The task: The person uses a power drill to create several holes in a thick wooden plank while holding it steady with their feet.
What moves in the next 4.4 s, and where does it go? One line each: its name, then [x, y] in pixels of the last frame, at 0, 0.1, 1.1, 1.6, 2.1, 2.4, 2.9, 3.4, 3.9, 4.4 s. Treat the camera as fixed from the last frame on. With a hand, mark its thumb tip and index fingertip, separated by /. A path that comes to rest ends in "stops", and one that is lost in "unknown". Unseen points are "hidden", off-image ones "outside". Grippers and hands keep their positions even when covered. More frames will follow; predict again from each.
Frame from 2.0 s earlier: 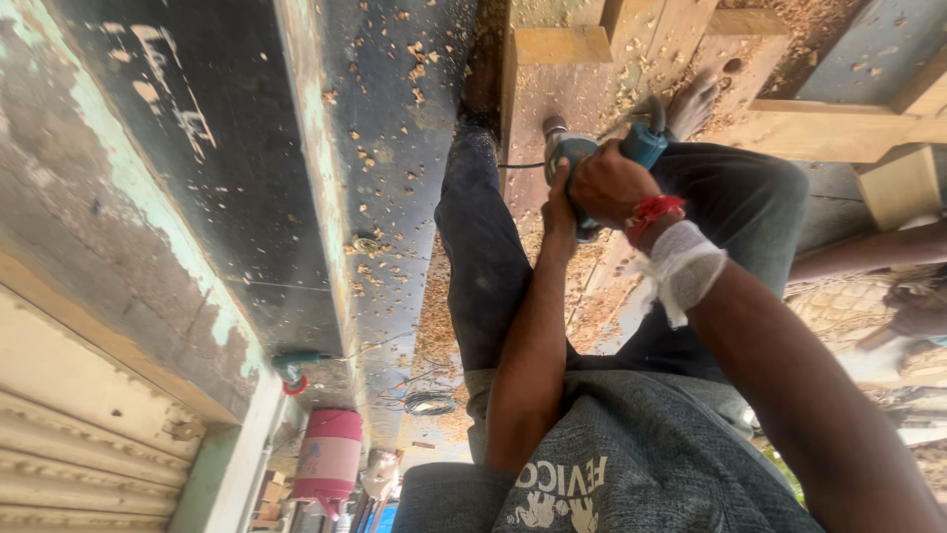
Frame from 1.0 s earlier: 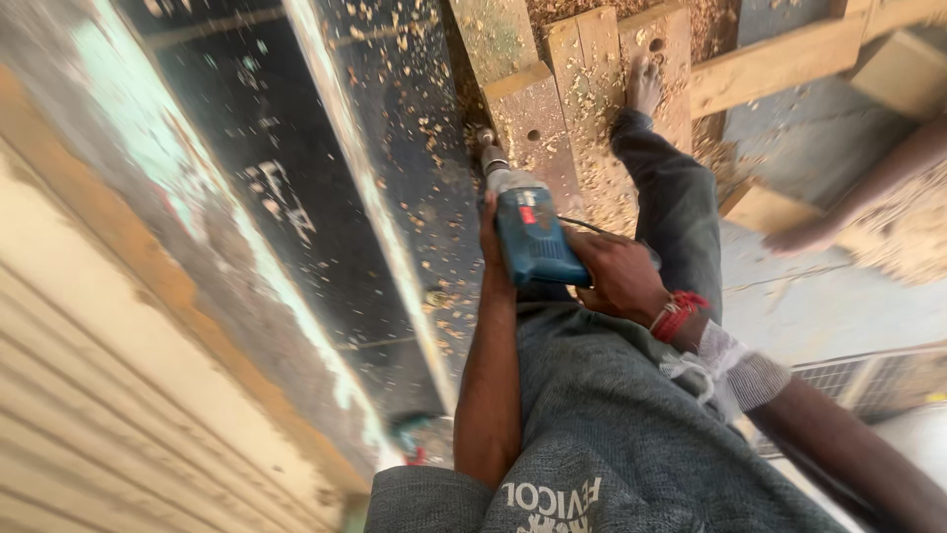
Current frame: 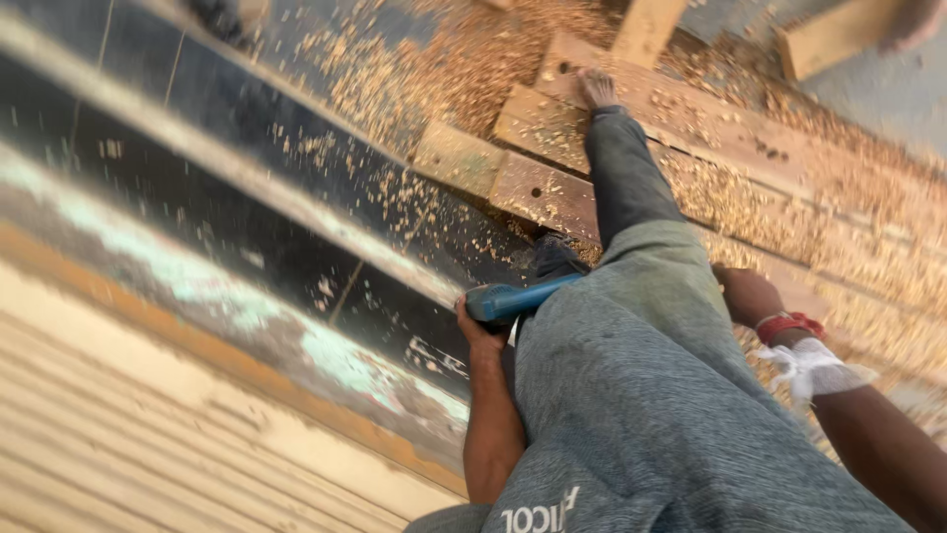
blue corded power drill: [493, 303] [495, 298] [687, 124] [799, 231] [813, 236] [838, 250] [838, 276] [820, 275] [792, 306] [678, 279]
left hand: [459, 296]/[487, 283] [461, 288]/[488, 277] [755, 56]/[709, 85] [864, 215]/[812, 228] [884, 229]/[817, 228] [894, 258]/[840, 241] [884, 282]/[841, 276] [870, 271]/[824, 273] [829, 315]/[791, 295] [684, 270]/[657, 250]
right hand: [708, 290]/[705, 273] [704, 294]/[703, 278] [724, 340]/[731, 328] [588, 362]/[587, 362] [597, 323]/[583, 321] [619, 380]/[616, 375] [611, 364]/[601, 364] [636, 385]/[629, 385] [783, 391]/[763, 369] [700, 302]/[677, 300]

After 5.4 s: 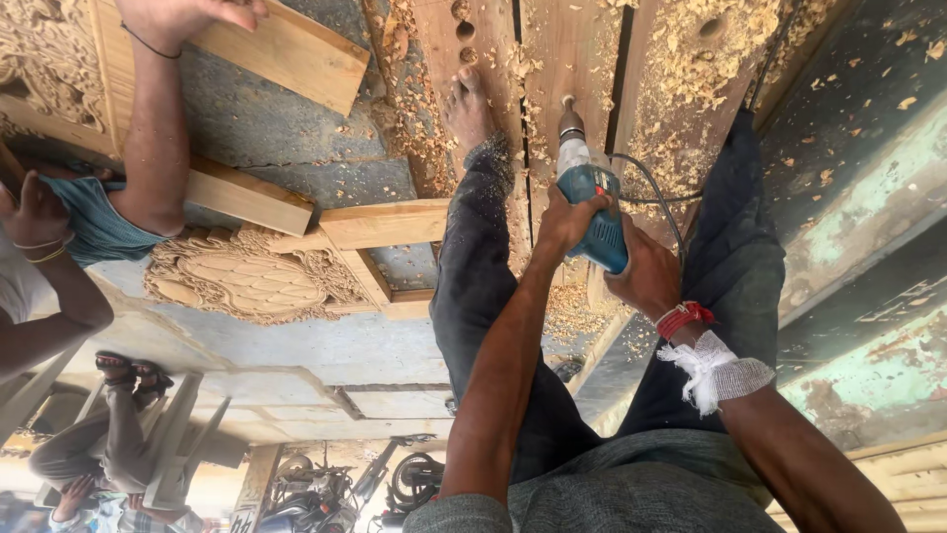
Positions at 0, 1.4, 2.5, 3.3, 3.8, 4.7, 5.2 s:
blue corded power drill: [592, 204] [584, 184] stops
left hand: [608, 202]/[555, 186] [603, 188]/[549, 167] [586, 191]/[593, 175] [591, 187]/[599, 173] [590, 196]/[598, 177] [587, 201]/[594, 186] [584, 199]/[591, 186]
right hand: [608, 273]/[622, 209] [613, 255]/[617, 176] [617, 257]/[619, 182] [628, 227]/[622, 177] [615, 252]/[621, 178] [622, 259]/[616, 185] [621, 255]/[614, 186]

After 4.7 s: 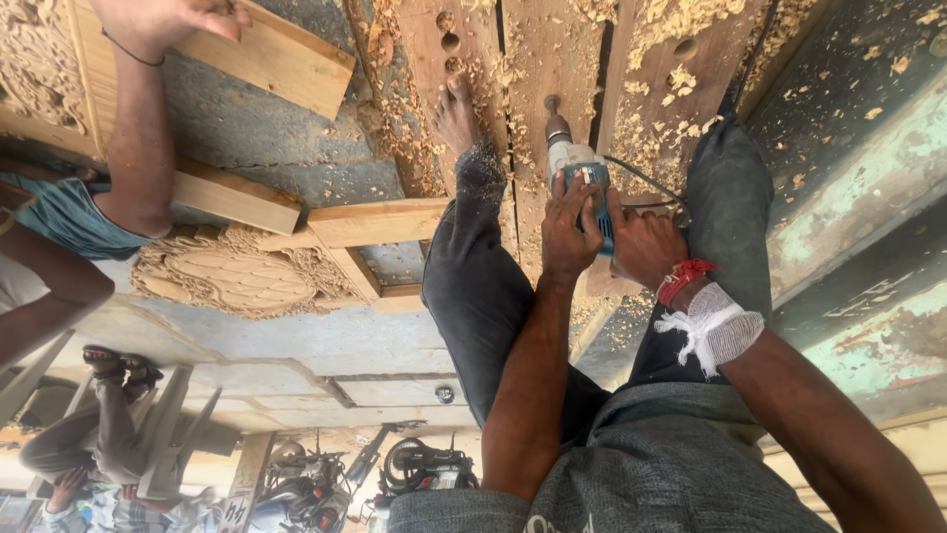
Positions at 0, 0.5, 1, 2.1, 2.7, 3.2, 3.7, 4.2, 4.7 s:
right hand: [620, 258]/[615, 186] [619, 254]/[613, 187] [618, 249]/[612, 186] [616, 246]/[612, 183] [613, 237]/[613, 181] stops

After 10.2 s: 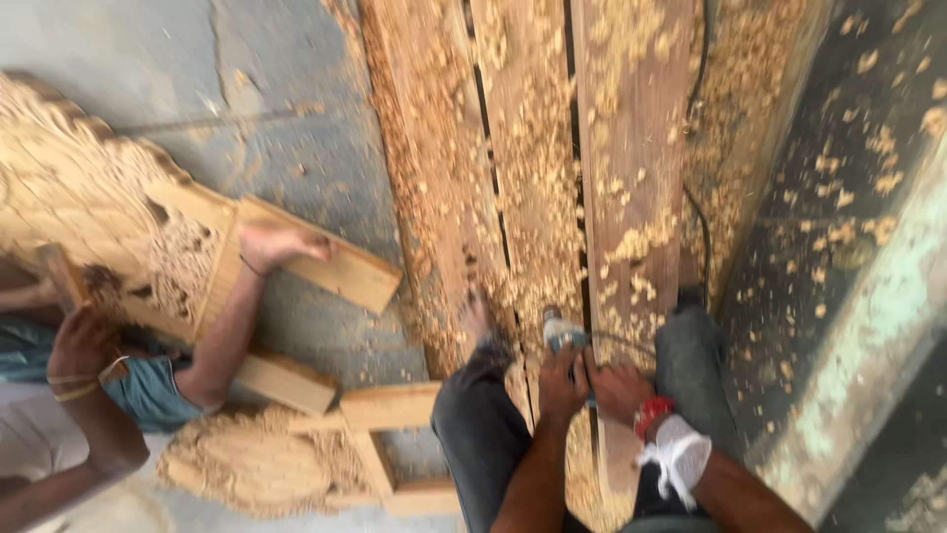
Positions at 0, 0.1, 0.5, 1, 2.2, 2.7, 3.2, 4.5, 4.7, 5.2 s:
right hand: [600, 388]/[589, 349] [599, 386]/[585, 347] [594, 380]/[583, 340] [593, 382]/[582, 341] [598, 380]/[588, 344] [615, 385]/[599, 342] [614, 376]/[601, 339] [616, 374]/[599, 334] [619, 373]/[600, 333] [606, 373]/[598, 342]

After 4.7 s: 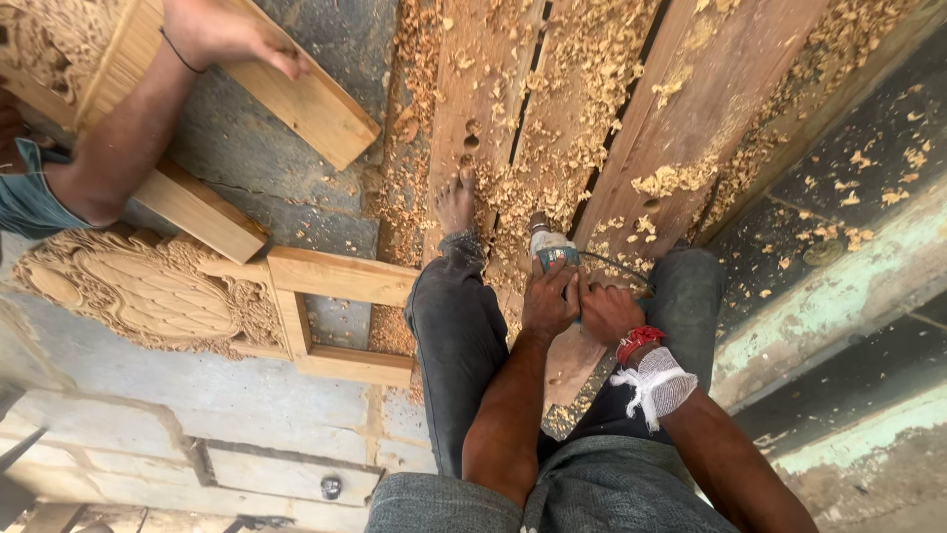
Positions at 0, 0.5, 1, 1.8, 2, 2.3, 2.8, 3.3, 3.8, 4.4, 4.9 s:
blue corded power drill: [556, 258] [557, 262] [563, 256] [563, 256] [563, 257] [563, 259] [562, 253] [560, 248] [556, 266] [564, 297] [628, 349]
left hand: [575, 281]/[574, 269] [565, 284]/[569, 276] [580, 277]/[581, 267] [570, 276]/[574, 266] [577, 281]/[579, 271] [571, 283]/[575, 273] [573, 276]/[576, 266] [564, 250]/[535, 226] [561, 248]/[559, 257] [572, 282]/[553, 284] [638, 326]/[628, 324]
right hand: [590, 310]/[585, 266] [578, 307]/[579, 275] [596, 305]/[591, 267] [583, 297]/[584, 265] [590, 303]/[588, 269] [584, 306]/[584, 272] [587, 300]/[586, 263] [588, 300]/[586, 255] [581, 319]/[583, 255] [588, 363]/[595, 294] [684, 429]/[673, 347]

